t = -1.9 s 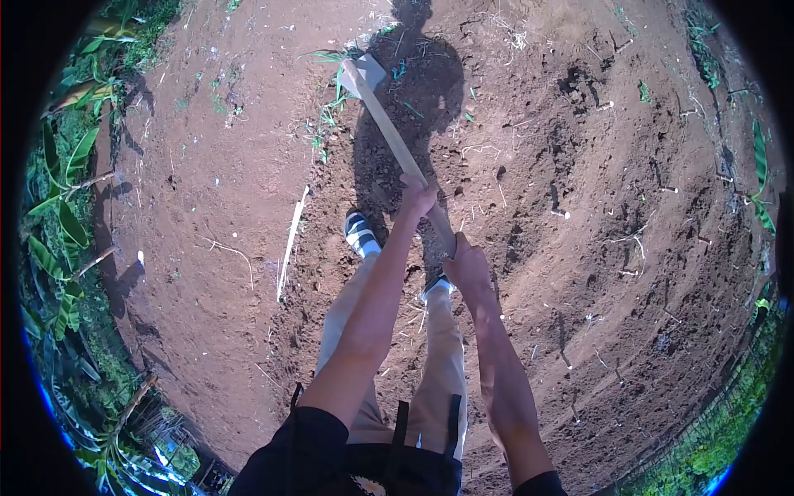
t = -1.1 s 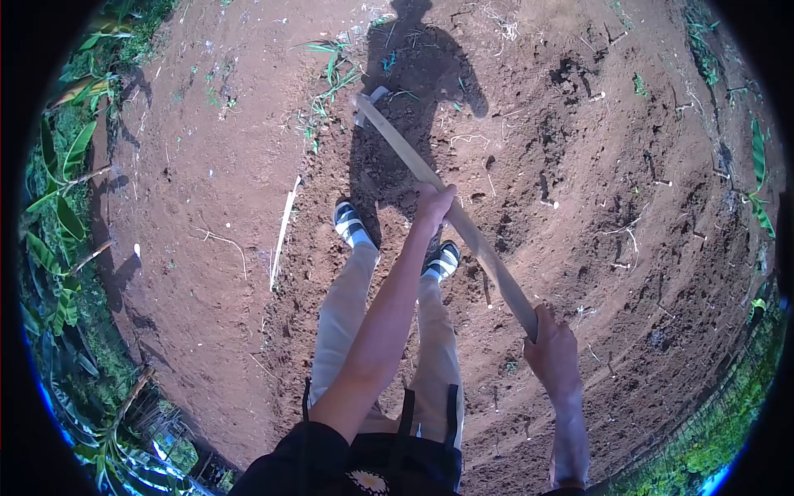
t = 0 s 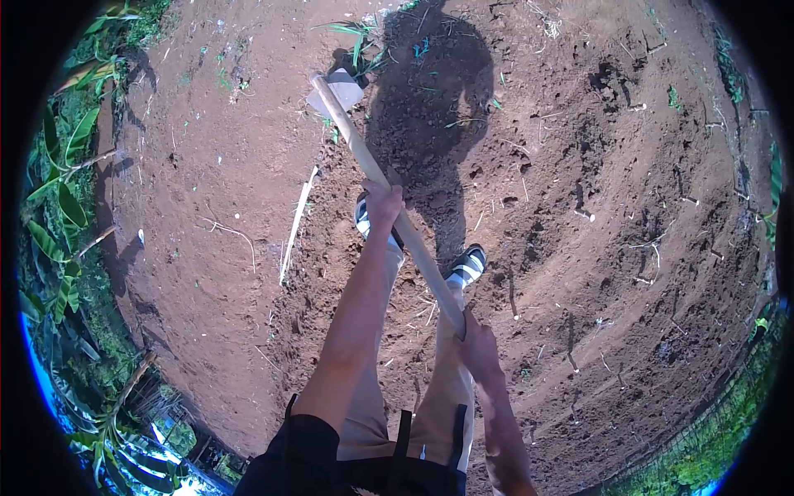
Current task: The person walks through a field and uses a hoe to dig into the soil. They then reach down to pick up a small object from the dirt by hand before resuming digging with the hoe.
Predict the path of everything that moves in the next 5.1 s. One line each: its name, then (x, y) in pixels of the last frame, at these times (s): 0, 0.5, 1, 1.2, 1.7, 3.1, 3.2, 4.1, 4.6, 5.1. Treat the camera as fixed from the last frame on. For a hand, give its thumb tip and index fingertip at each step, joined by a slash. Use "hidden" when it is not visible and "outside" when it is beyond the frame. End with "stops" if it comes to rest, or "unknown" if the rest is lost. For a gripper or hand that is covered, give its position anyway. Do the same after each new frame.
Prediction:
hoe with long wooden handle: (372, 171) (377, 217) (397, 247) (409, 256) (361, 218) (402, 307) (399, 291) (612, 137) (582, 117) (570, 146)
left hand: (397, 189)/(372, 186) (402, 229)/(379, 225) (428, 258)/(410, 257) (444, 281)/(428, 277) (386, 228)/(370, 231) (456, 358)/(437, 353) (454, 346)/(433, 340) (583, 240)/(579, 223) (544, 209)/(533, 219) (534, 268)/(512, 267)
right hand: (458, 340)/(464, 320) (459, 386)/(472, 363) (506, 458)/(517, 445) (529, 463)/(536, 452) (477, 387)/(483, 371) (521, 455)/(526, 446) (515, 440)/(520, 431) (561, 280)/(581, 269) (539, 213)/(549, 196) (549, 161)/(562, 161)

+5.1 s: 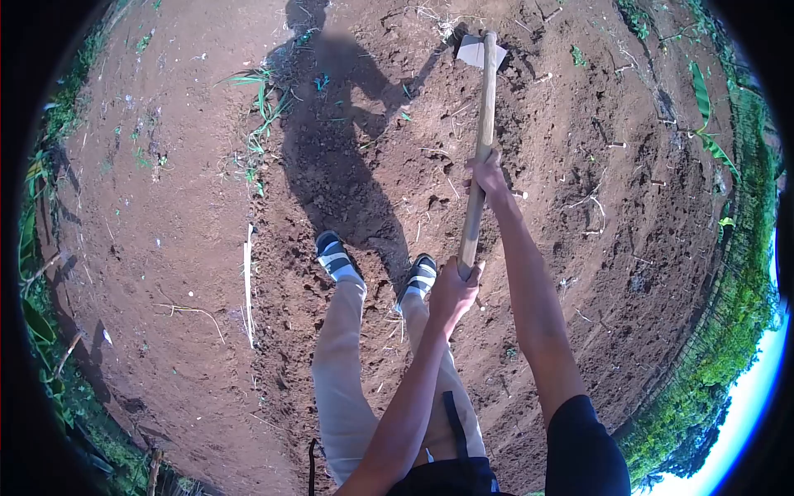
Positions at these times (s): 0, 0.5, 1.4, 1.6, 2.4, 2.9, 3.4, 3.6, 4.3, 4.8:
hoe with long wooden handle: (485, 141) (465, 205) (412, 319) (386, 352) (430, 368) (420, 314) (418, 358) (421, 372) (370, 417) (365, 428)
left hand: (481, 266)/(462, 271) (458, 365)/(441, 367) (380, 455)/(364, 449) (349, 471)/(332, 463) (383, 472)/(359, 456) (393, 432)/(383, 416) (401, 477)/(392, 466) (405, 485)/(396, 475) outside/(334, 492) outside
right hand: (468, 161)/(481, 155) (452, 204)/(476, 180) (415, 277)/(423, 277) (393, 307)/(398, 310) (438, 311)/(438, 308) (420, 267)/(430, 267) (416, 319)/(428, 314) (418, 331)/(427, 329) (373, 380)/(381, 379) (362, 408)/(374, 403)

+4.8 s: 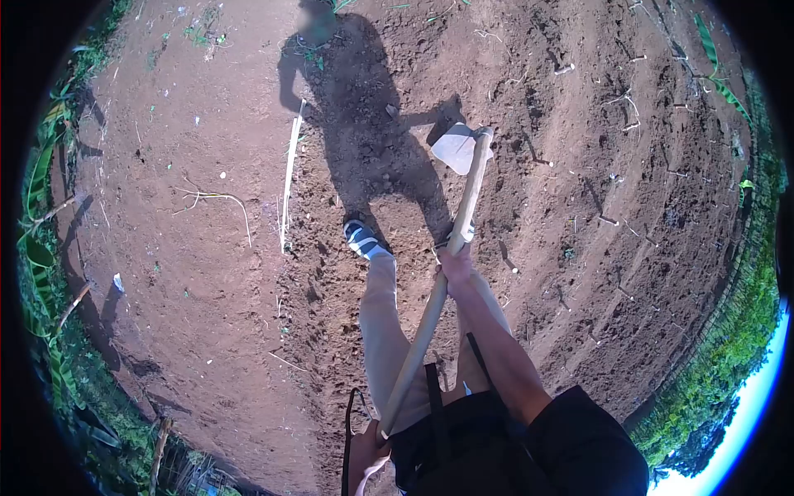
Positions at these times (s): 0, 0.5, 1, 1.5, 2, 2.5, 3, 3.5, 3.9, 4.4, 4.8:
hoe with long wooden handle: (447, 269) (525, 149) (504, 192) (461, 271) (438, 313) (470, 297) (494, 221) (463, 274) (427, 309) (436, 326) (496, 259)
left hand: (392, 441)/(380, 427) (502, 286)/(489, 271) (475, 342)/(459, 324) (402, 407)/(392, 394) (378, 458)/(367, 448) (430, 444)/(421, 437) (478, 344)/(467, 332) (444, 404)/(434, 393) (400, 437)/(390, 425) (391, 469)/(381, 459) (475, 382)/(464, 367)
right hand: (439, 248)/(453, 243) (515, 118)/(529, 119) (498, 169)/(514, 168) (461, 247)/(476, 247) (433, 289)/(443, 289) (461, 271)/(472, 266) (487, 175)/(502, 175) (456, 244)/(470, 237) (421, 282)/(434, 276) (422, 329)/(437, 319) (486, 222)/(499, 216)

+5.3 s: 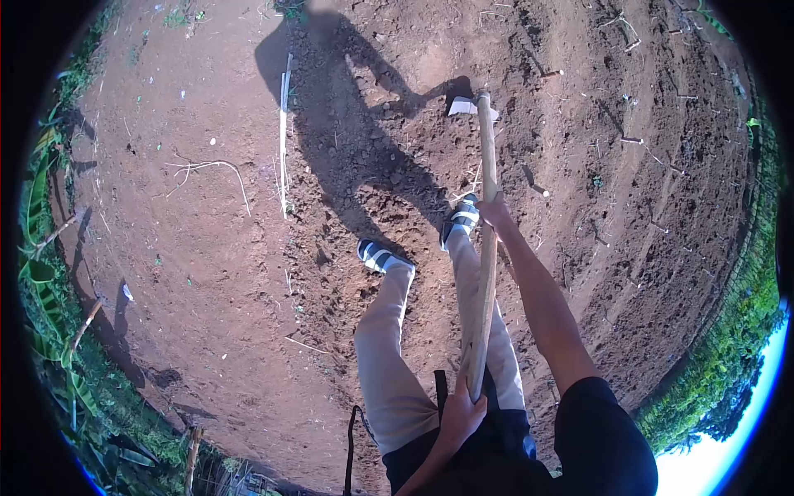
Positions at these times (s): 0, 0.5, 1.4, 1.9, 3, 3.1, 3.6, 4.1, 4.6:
hoe with long wooden handle: (489, 228) (423, 297) (527, 127) (492, 212) (463, 228) (457, 218) (403, 195) (339, 61) (356, 90)
left hand: (478, 393)/(464, 379) (358, 468)/(347, 452) (534, 279)/(516, 265) (493, 382)/(479, 368) (452, 450)/(439, 436) (450, 449)/(436, 434) (442, 430)/(425, 412) (499, 267)/(470, 263) (518, 195)/(503, 201)
right hand: (475, 204)/(490, 197) (408, 292)/(423, 288) (509, 99)/(517, 100) (479, 195)/(492, 186) (440, 238)/(456, 226) (432, 228)/(451, 216) (376, 154)/(386, 159) (299, 36)/(315, 39) (317, 81)/(326, 77)

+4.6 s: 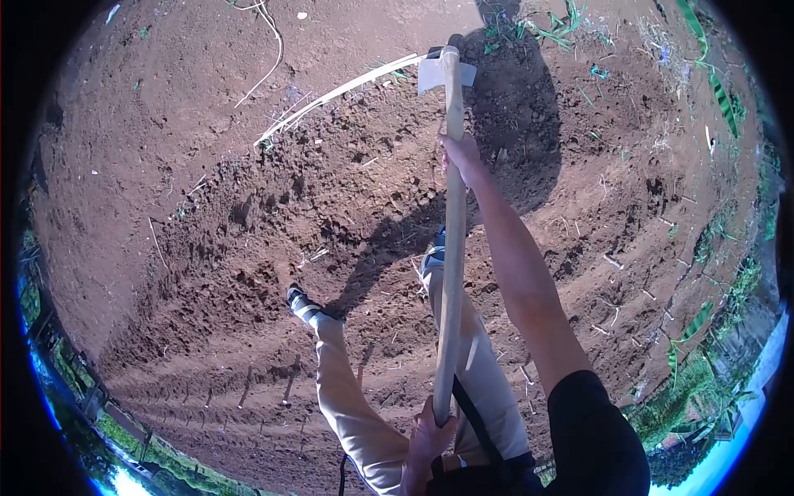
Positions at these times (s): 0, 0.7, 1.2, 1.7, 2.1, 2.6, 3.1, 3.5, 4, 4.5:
hoe with long wooden handle: (455, 208) (403, 333) (448, 194) (386, 279) (340, 345) (393, 299) (472, 203) (407, 280) (293, 374) (325, 325)
left hand: (450, 417)/(434, 401) outside/(348, 486) (424, 409)/(411, 395) (395, 462)/(378, 446) outside/(333, 484) (364, 490)/(354, 474) (461, 398)/(445, 381) (397, 461)/(386, 445) outside/(279, 486) (301, 477)/(293, 466)
right hand: (440, 135)/(447, 140) (397, 284)/(409, 283) (441, 106)/(449, 114) (369, 213)/(377, 216) (328, 300)/(339, 300) (383, 243)/(396, 248) (465, 140)/(475, 148) (403, 213)/(415, 219) (295, 335)/(307, 341) (304, 307)/(318, 312)

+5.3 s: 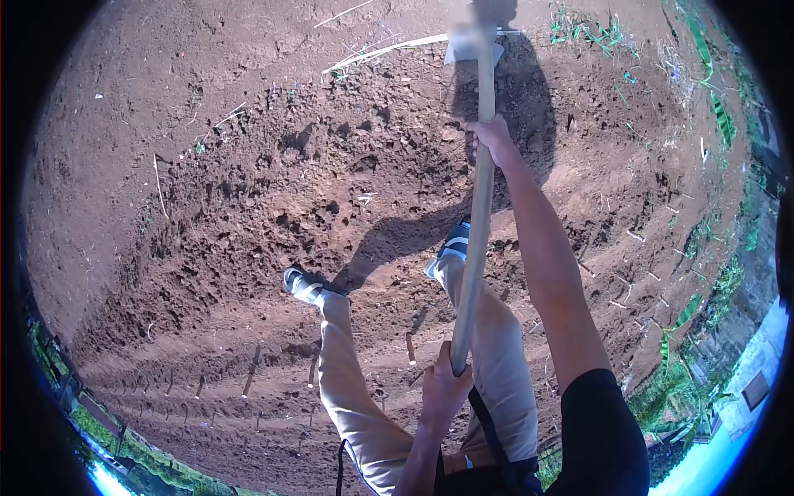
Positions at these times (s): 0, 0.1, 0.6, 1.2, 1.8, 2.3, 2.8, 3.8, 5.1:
hoe with long wooden handle: (484, 177) (468, 192) (372, 293) (425, 279) (484, 204) (411, 264) (305, 342) (382, 175) (250, 379)
left hand: (466, 366)/(454, 348) (445, 393)/(435, 374) (332, 475)/(322, 455) (360, 471)/(349, 447) (437, 379)/(421, 354) (359, 428)/(349, 408) (285, 468)/(276, 449) (343, 359)/(332, 330) (254, 481)/(249, 469)
right hand: (469, 124)/(477, 126) (456, 143)/(464, 143) (371, 246)/(386, 242) (414, 230)/(434, 225) (477, 155)/(483, 155) (413, 211)/(420, 211) (311, 297)/(320, 294) (398, 118)/(403, 118) (249, 366)/(254, 364)

